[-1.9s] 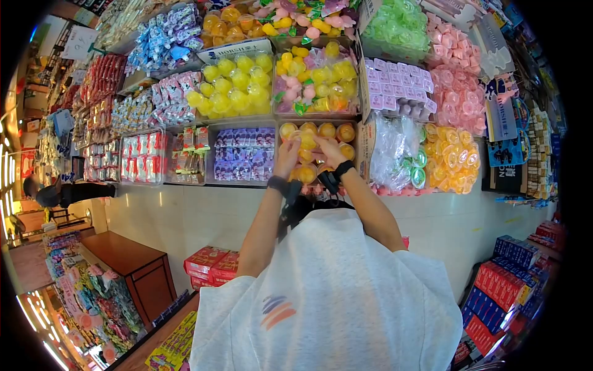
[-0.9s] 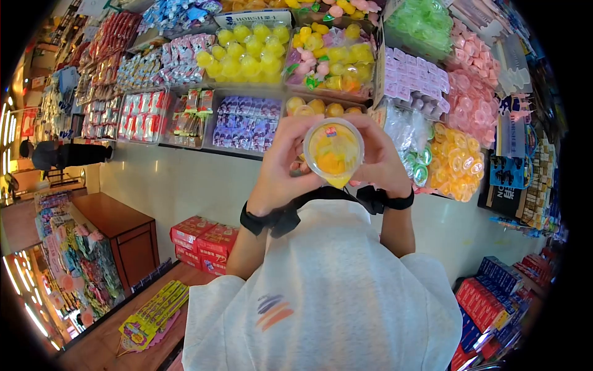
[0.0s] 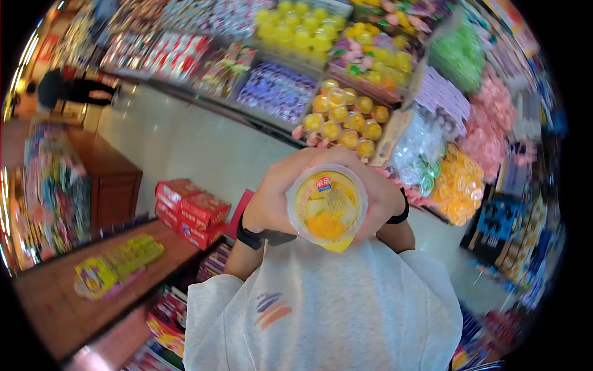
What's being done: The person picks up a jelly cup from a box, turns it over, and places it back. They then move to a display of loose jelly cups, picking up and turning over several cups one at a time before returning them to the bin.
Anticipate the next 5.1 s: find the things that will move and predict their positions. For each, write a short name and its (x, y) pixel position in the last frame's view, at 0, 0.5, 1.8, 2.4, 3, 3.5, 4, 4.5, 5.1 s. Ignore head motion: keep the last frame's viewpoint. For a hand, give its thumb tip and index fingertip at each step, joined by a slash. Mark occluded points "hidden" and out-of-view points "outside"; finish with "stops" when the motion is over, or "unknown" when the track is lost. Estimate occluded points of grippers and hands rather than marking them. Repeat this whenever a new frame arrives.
yellow fruit jelly cup: (327, 205) (201, 344) (162, 362) (140, 346) (154, 365) outside outside (147, 354) (140, 341)
left hand: (327, 235)/(333, 164) (228, 344)/(201, 318) (173, 362)/(160, 355) (150, 347)/(142, 345) (162, 364)/(157, 366) outside outside (150, 352)/(149, 358) (142, 338)/(145, 346)
right hand: (333, 247)/(298, 179) (218, 363)/(177, 349) (171, 363)/(157, 362) (147, 347)/(137, 345) (157, 365)/(150, 363) outside outside (149, 348)/(144, 351) (144, 338)/(137, 338)

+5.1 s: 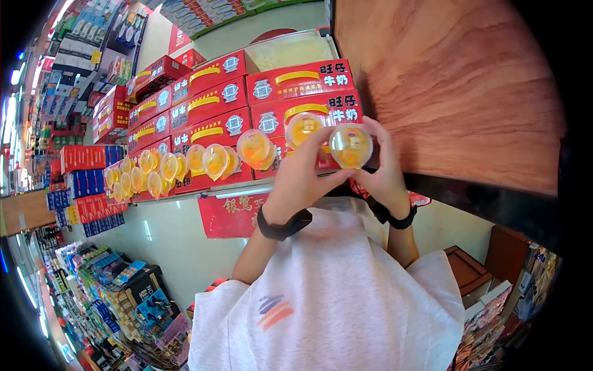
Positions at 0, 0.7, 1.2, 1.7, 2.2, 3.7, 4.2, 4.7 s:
left hand: (350, 174)/(331, 131) (351, 165)/(337, 128) (347, 166)/(334, 129) (349, 172)/(338, 131) (364, 201)/(371, 185) (316, 366)/(313, 363) outside (335, 367)/(332, 366)
right hand: (346, 166)/(367, 121) (354, 158)/(370, 118) (353, 158)/(365, 120) (350, 166)/(373, 122) (378, 192)/(395, 169) (309, 364)/(309, 362) outside (266, 365)/(267, 363)

